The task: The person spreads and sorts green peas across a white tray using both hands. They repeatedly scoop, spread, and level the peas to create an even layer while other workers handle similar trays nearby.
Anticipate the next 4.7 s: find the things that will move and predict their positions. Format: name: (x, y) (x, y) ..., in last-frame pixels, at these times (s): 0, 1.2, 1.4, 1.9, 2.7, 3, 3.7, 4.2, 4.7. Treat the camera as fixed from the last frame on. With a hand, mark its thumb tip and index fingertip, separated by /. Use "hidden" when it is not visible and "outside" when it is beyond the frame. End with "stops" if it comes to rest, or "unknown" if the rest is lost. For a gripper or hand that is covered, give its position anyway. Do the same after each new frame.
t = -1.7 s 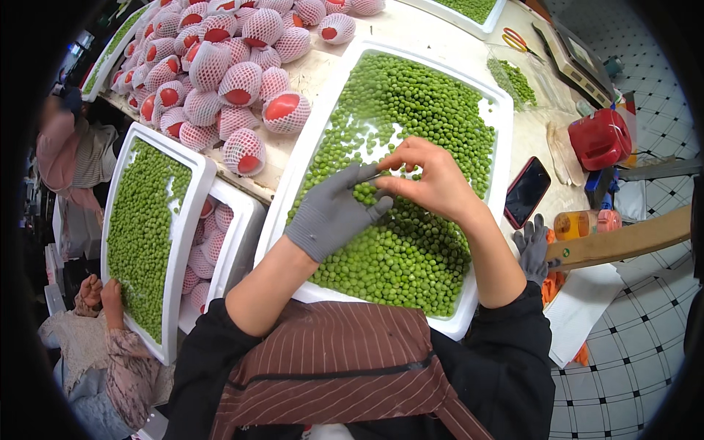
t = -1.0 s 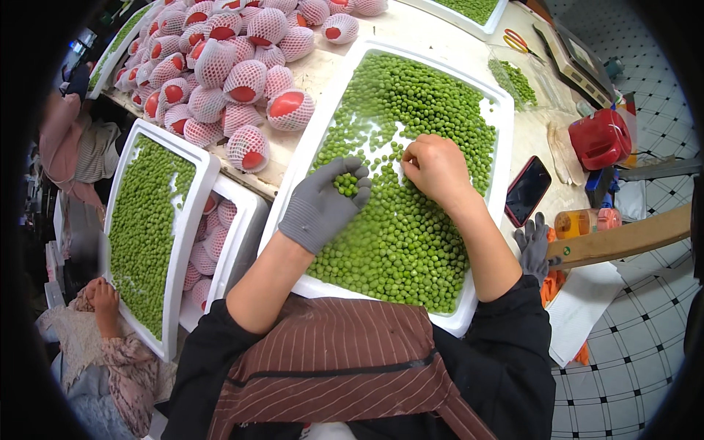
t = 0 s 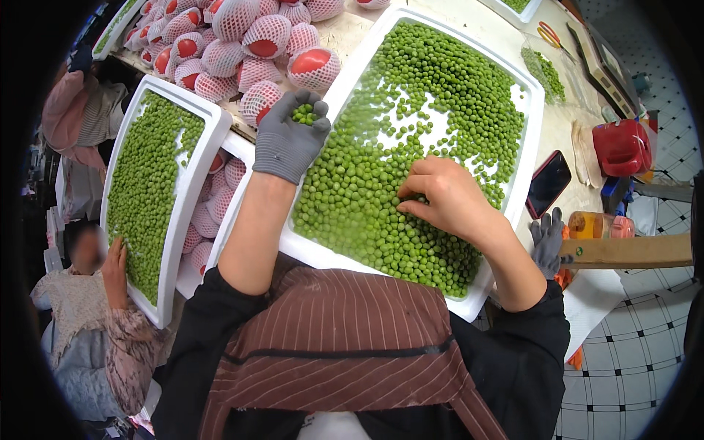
handful of green peas: (305, 114) (313, 112) (307, 115) (306, 115) (309, 116) (308, 115) (313, 115) (335, 117) (335, 119)
mass of loose green peas: (396, 170) (401, 162) (400, 175) (404, 160) (411, 149) (405, 168) (402, 152) stops
left hand: (298, 91)/(304, 93) (306, 88)/(313, 93) (300, 91)/(306, 95) (300, 92)/(306, 95) (296, 92)/(308, 97) (297, 93)/(307, 96) (306, 92)/(314, 95) (331, 91)/(348, 93) (330, 95)/(342, 98)
right hand: (408, 205)/(410, 196) (396, 110)/(396, 91) (363, 133)/(355, 112) (395, 236)/(382, 208) (346, 207)/(350, 151) (371, 131)/(375, 94) (377, 97)/(375, 98) (362, 67)/(360, 62) (386, 75)/(388, 74)

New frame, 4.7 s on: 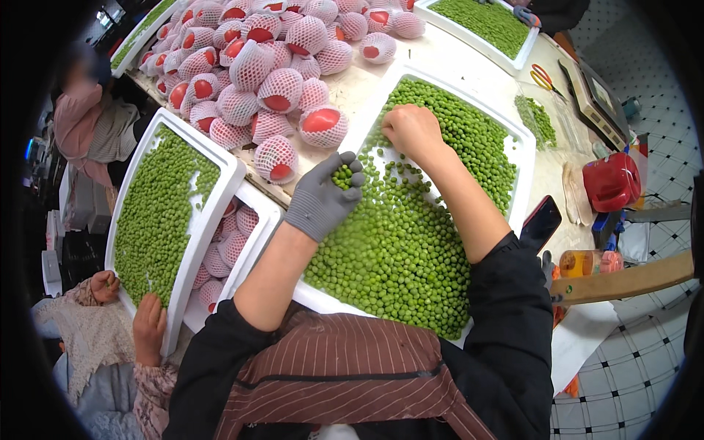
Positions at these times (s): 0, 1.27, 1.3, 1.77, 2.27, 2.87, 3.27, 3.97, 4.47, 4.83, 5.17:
handful of green peas: (342, 177) (329, 171) (331, 171) (332, 172) (333, 171) (341, 176) (338, 180) (341, 179) (339, 180) (342, 180) (379, 194)
mass of loose green peas: (405, 207) (405, 210) (405, 210) (404, 208) (404, 208) (412, 215) (409, 211) (415, 220) (417, 212) (413, 212) (420, 213)
left hand: (338, 154)/(349, 157) (323, 147)/(334, 149) (324, 147)/(335, 149) (329, 149)/(340, 149) (330, 146)/(340, 150) (339, 152)/(353, 155) (338, 154)/(348, 160) (339, 156)/(348, 158) (338, 156)/(348, 160) (340, 156)/(350, 161) (372, 162)/(393, 169)
right hand: (389, 132)/(390, 130) (393, 164)/(393, 161) (400, 148)/(399, 148) (399, 137)/(397, 137) (397, 134)/(395, 134) (397, 149)/(395, 133) (425, 180)/(429, 160) (386, 182)/(402, 143) (442, 156)/(445, 147) (449, 148)/(452, 145) (412, 160)/(417, 159)

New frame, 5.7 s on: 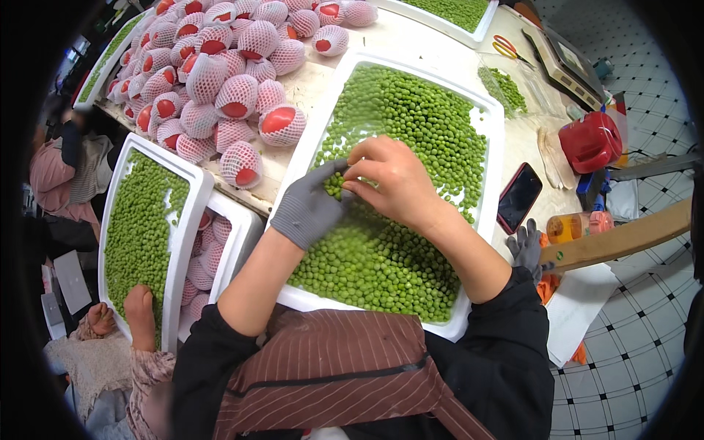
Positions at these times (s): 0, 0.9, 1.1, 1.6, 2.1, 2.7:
handful of green peas: (334, 185) (345, 182) (348, 178) (339, 181) (341, 176) (343, 177)
mass of loose green peas: (387, 225) (387, 225) (387, 225) (390, 195) stops
left hand: (332, 163)/(345, 159) (340, 157)/(355, 159) (341, 153)/(361, 154) (335, 157)/(346, 159) (337, 153)/(352, 153) (339, 153)/(353, 152)
right hand: (351, 180)/(359, 174) (385, 136)/(387, 135) (373, 139)/(372, 131) (389, 130)/(388, 129) (386, 123)/(389, 119) (365, 149)/(366, 146)

